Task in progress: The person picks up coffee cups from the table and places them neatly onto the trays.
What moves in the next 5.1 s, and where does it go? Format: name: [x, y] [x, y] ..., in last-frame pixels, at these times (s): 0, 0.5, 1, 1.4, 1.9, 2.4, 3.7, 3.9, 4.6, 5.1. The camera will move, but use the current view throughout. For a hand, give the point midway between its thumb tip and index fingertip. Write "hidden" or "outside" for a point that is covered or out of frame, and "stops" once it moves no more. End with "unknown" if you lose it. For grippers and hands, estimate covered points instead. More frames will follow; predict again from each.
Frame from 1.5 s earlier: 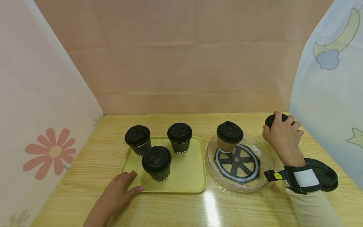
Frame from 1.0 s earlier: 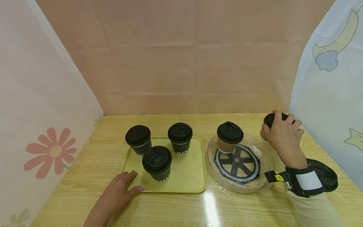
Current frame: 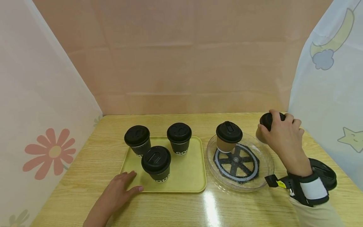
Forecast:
brown paper coffee cup with black lid: [270, 127] [269, 130] [266, 134] [264, 136] [261, 141] [257, 145] [241, 154] [238, 156] [234, 159] [232, 160]
right hand: [271, 118] [269, 121] [265, 127] [264, 130] [260, 134] [254, 138] [237, 148] [235, 150] [229, 154] [227, 156]

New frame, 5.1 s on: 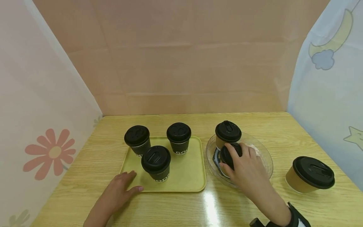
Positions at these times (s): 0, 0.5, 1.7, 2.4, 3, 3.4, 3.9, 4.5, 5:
right hand: [227, 156] [227, 155] [283, 144] [292, 146] [300, 149] [302, 153] [299, 155] [296, 158] [297, 158]

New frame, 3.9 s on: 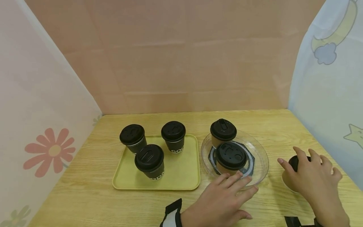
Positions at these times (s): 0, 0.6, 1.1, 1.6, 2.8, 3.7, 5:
brown paper coffee cup with black lid: [230, 159] [230, 159] [228, 159] [224, 156] [220, 149] [219, 148] [220, 143]
brown paper coffee cup with black lid: [223, 134] [223, 134] [225, 133] [228, 132] [237, 133] [239, 134] [246, 138]
left hand: [260, 205] [249, 193] [242, 193] [227, 190] [213, 175] [230, 185] [223, 182]

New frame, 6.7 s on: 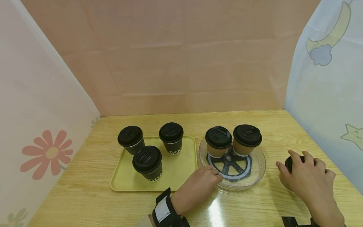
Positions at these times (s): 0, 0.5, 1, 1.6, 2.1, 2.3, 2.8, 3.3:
brown paper coffee cup with black lid: [302, 172] [302, 172] [301, 173] [280, 160] [248, 162] [243, 164] [238, 165] [238, 164]
right hand: [289, 158] [294, 158] [298, 164] [282, 156] [248, 161] [241, 164] [235, 165] [233, 164]

